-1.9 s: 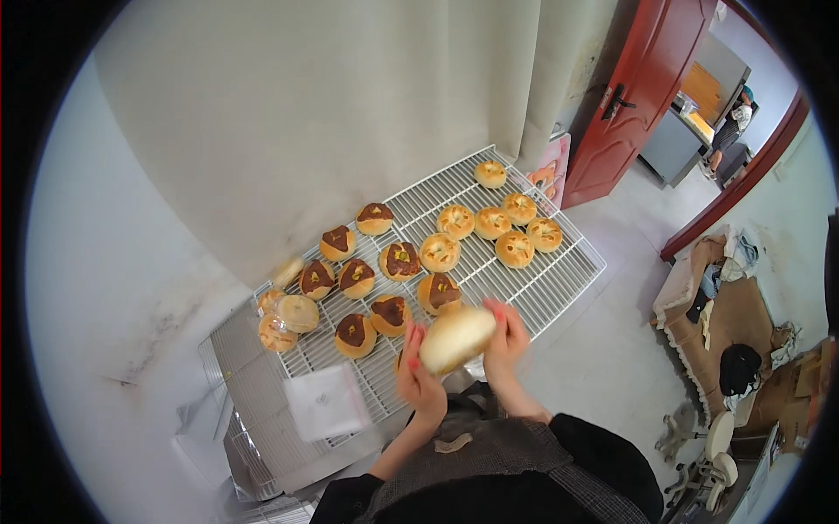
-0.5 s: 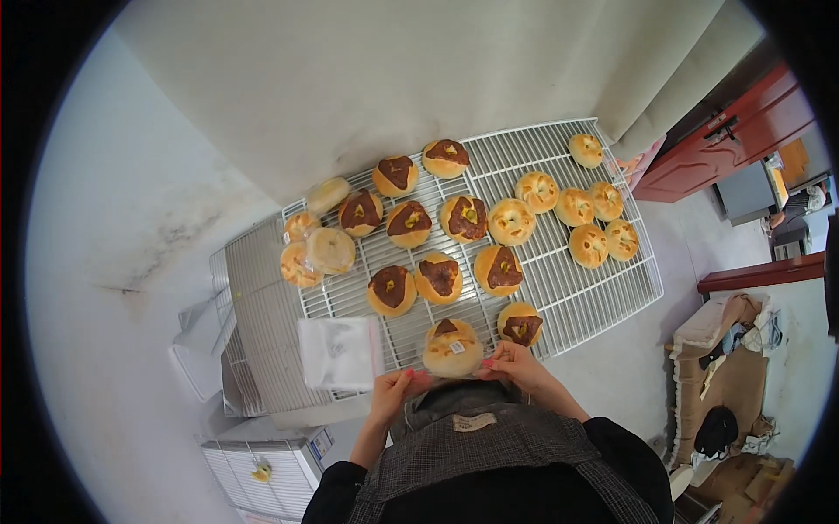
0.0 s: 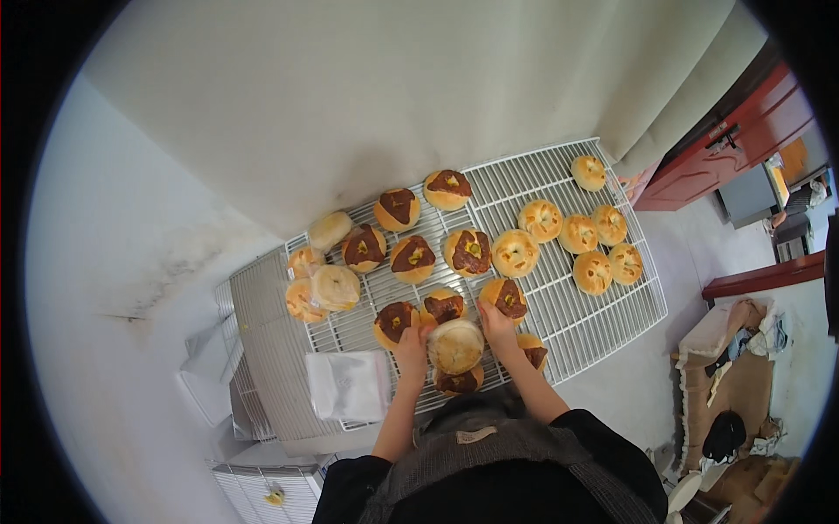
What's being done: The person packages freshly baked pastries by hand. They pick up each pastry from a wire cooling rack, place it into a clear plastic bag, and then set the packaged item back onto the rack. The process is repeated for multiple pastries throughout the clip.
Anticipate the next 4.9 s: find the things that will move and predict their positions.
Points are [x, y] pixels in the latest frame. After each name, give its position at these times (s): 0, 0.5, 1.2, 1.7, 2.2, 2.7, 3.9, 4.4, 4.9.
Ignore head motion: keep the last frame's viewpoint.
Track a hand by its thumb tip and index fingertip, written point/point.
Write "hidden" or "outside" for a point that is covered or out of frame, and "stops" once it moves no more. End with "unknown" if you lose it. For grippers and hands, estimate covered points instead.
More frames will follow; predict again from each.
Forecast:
golden pastry in clear bag: [456, 346] [313, 238] [301, 228] stops
round golden pastry: [593, 271] [593, 271] [589, 267] [530, 350] [488, 406] [489, 427] [495, 404] [467, 389] [467, 384]
clear plastic bag: hidden hidden [357, 388] [422, 346] [461, 378] [489, 421] [496, 401] [465, 388] [464, 385]
left hand: [428, 332]/[417, 327] [334, 305]/[304, 287] [347, 395]/[351, 404] [399, 363]/[407, 363] [442, 394]/[444, 370] [464, 398]/[467, 369] [450, 385]/[473, 371] [419, 397]/[435, 398] [422, 382]/[426, 374]
right hand: [483, 314]/[481, 305] [507, 320]/[510, 308] [576, 281]/[596, 268] [538, 360]/[535, 335] [508, 404]/[489, 374] [486, 406]/[495, 386] [528, 379]/[518, 369] [507, 371]/[499, 379] [495, 364]/[495, 358]

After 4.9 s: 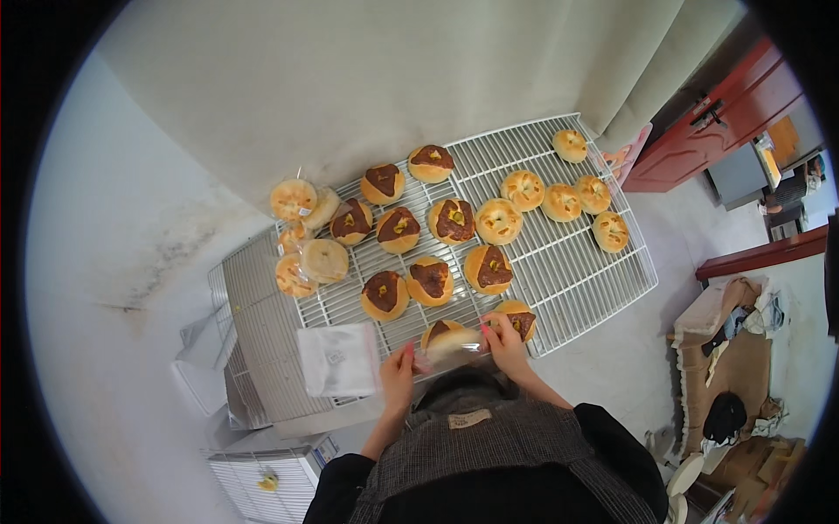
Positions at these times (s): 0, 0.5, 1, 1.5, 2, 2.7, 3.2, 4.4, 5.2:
round golden pastry: [454, 347] [435, 348] [241, 269] stops
round golden pastry: [610, 232] [610, 232] [610, 232] [603, 228] [554, 301] [470, 344] [463, 366] [469, 352] [451, 350]
clear plastic bag: [451, 348] [434, 349] [241, 272] stops
clear plastic bag: hidden hidden hidden hidden [414, 296] [444, 318] [453, 344] [463, 344] [450, 352]
left hand: [409, 350]/[414, 342] [412, 348]/[392, 346] [323, 330]/[305, 314] [351, 377]/[341, 364] [393, 307]/[401, 304] [442, 361]/[437, 325] [442, 333]/[449, 312] [423, 337]/[438, 326] [407, 354]/[414, 346]
right hand: [482, 329]/[482, 323] [479, 295]/[478, 282] [536, 295]/[538, 285] [587, 246]/[608, 236] [560, 322]/[563, 303] [488, 349]/[473, 318] [463, 337]/[463, 316] [506, 334]/[497, 329] [485, 333]/[486, 327]

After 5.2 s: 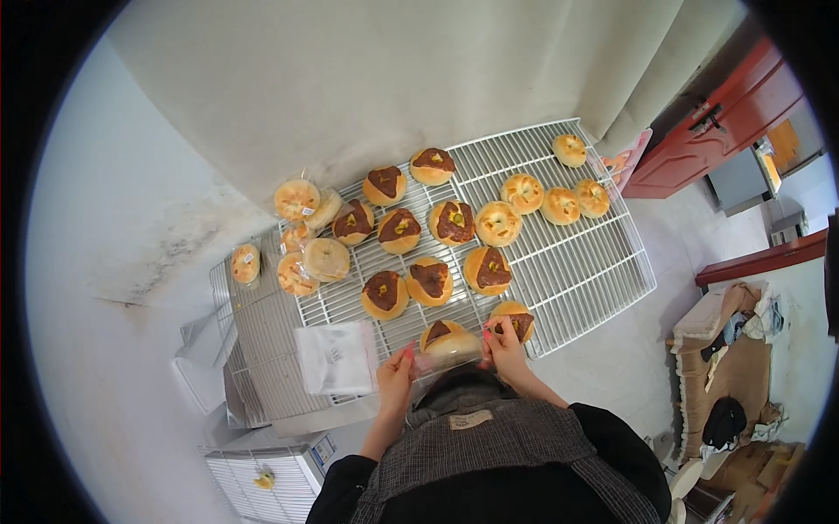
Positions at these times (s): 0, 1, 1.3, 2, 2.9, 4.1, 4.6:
round golden pastry: [451, 350] [262, 311] stops
round golden pastry: [591, 199] [591, 199] [591, 199] [571, 299] [463, 336] [492, 345] [473, 359]
clear plastic bag: [450, 352] [262, 314] stops
clear plastic bag: hidden hidden hidden [408, 329] [454, 322] [484, 331] [471, 347]
left hand: [407, 353]/[415, 345] [315, 337]/[294, 325] [366, 386]/[352, 365] [402, 334]/[403, 327] [453, 363]/[443, 324] [462, 319]/[481, 307] [423, 355]/[438, 338]
right hand: [485, 333]/[486, 328] [502, 294]/[501, 284] [566, 233]/[574, 221] [566, 312]/[577, 299] [473, 333]/[484, 308] [582, 424]/[588, 413] [511, 348]/[505, 342]

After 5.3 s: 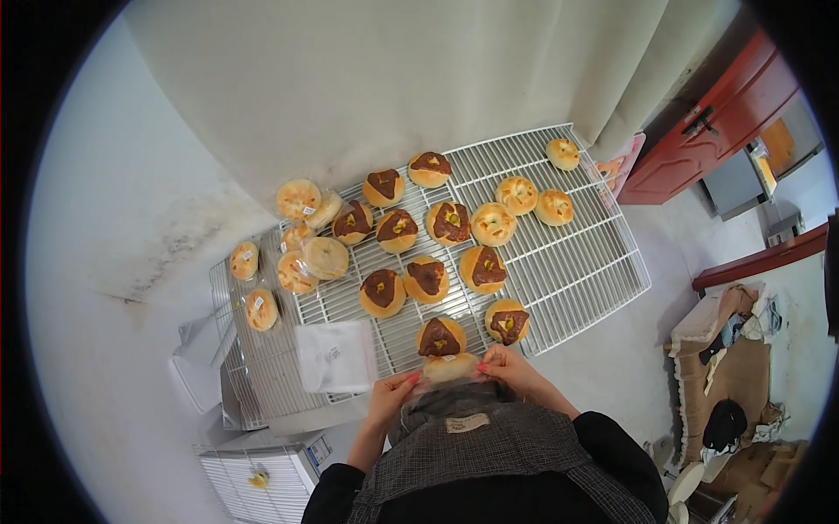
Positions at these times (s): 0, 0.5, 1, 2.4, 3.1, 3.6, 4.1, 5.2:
round golden pastry: [450, 367] [456, 357] [246, 267] [266, 244] stops
round golden pastry: [562, 155] [562, 155] [562, 155] [600, 255] [480, 329] [453, 347] [455, 356] [454, 358]
clear plastic bag: [450, 371] [456, 358] [247, 267] [266, 246] stops
clear plastic bag: hidden hidden hidden [434, 333] [449, 308] [451, 338] [454, 346] [454, 362]
left hand: [406, 373]/[418, 373] [425, 347]/[422, 344] [254, 294]/[243, 286] [411, 320]/[414, 321] [446, 342]/[451, 309] [438, 325]/[443, 308] [443, 330]/[458, 316] [413, 366]/[425, 362]
right hand: [485, 356]/[486, 360] [478, 333]/[472, 321] [475, 312]/[475, 300] [585, 264]/[598, 256] [498, 332]/[478, 302] [452, 333]/[452, 313] [576, 406]/[579, 393] [488, 350]/[490, 343]

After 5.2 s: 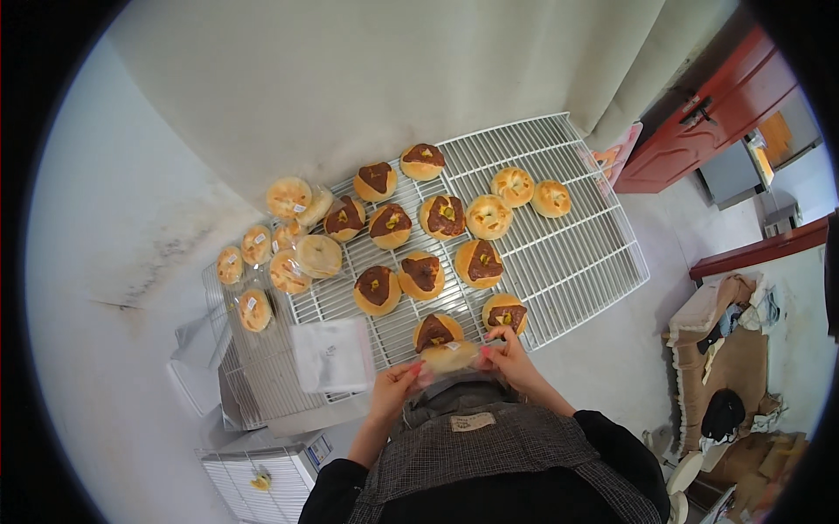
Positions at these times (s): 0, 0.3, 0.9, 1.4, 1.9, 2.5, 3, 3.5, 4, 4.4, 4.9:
round golden pastry: [450, 355] [443, 335] [269, 275] [258, 240] stops
round golden pastry: [551, 199] [551, 199] [551, 199] [551, 199] [557, 241] [451, 309] [459, 348] [471, 348] [469, 356] [475, 353] [478, 361]
clear plastic bag: [450, 359] [443, 334] [269, 275] [258, 240] stops
clear plastic bag: hidden hidden hidden hidden [396, 342] [420, 295] [453, 335] [465, 341] [467, 346] [471, 346] [476, 354]
left hand: [409, 365]/[420, 360] [407, 321]/[404, 309] [287, 296]/[256, 289] [364, 384]/[355, 366] [374, 344]/[385, 359] [406, 327]/[405, 304] [440, 338]/[439, 309] [461, 324]/[468, 309] [460, 325]/[471, 316] [470, 333]/[476, 320] [474, 335]/[481, 322]
right hand: [484, 347]/[486, 339] [473, 305]/[468, 295] [473, 296]/[472, 283] [536, 245]/[541, 233] [542, 257]/[563, 240] [469, 333]/[463, 298] [456, 327]/[471, 310] [475, 322]/[476, 303] [491, 341]/[497, 317] [494, 320]/[498, 306] [482, 341]/[487, 323]

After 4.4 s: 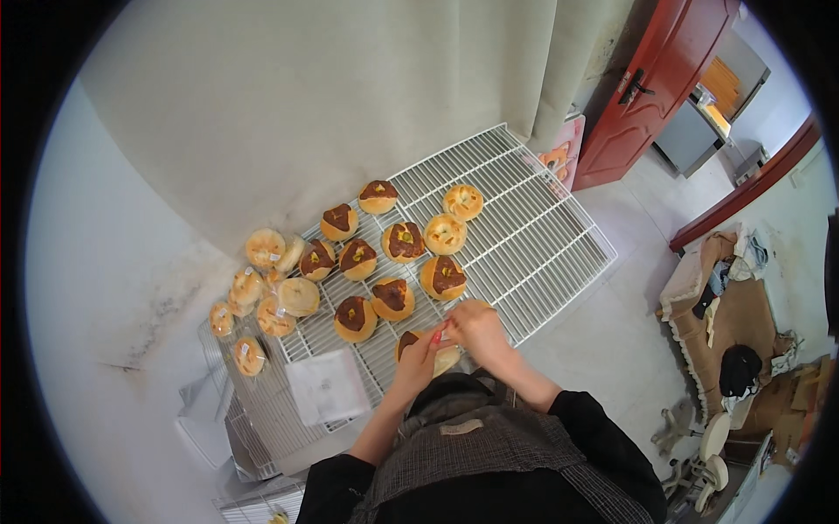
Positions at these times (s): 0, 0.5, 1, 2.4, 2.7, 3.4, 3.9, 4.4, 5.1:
round golden pastry: [444, 356] [448, 362] [434, 362] [425, 364] [425, 344] [249, 290] [256, 281] stops
round golden pastry: [463, 202] [463, 202] [463, 202] [463, 202] [463, 202] [463, 202] [459, 201] [502, 249] [379, 338]
clear plastic bag: [444, 354] [448, 359] [431, 354] [427, 370] [425, 345] [249, 290] [256, 281] stops
clear plastic bag: hidden hidden hidden hidden hidden hidden hidden [333, 375] [362, 333]
left hand: [435, 339]/[441, 326] [440, 340]/[445, 327] [394, 334]/[412, 322] [399, 390]/[408, 380] [393, 342]/[387, 330] [287, 340]/[255, 329] [349, 409]/[338, 398] [334, 375]/[328, 366] [358, 363]/[351, 346]
right hand: [457, 324]/[458, 310] [447, 343]/[448, 325] [560, 372]/[561, 359] [467, 357]/[473, 358] [449, 314]/[448, 309] [446, 319]/[444, 307] [467, 229]/[465, 215] [498, 266]/[507, 244] [405, 355]/[393, 327]

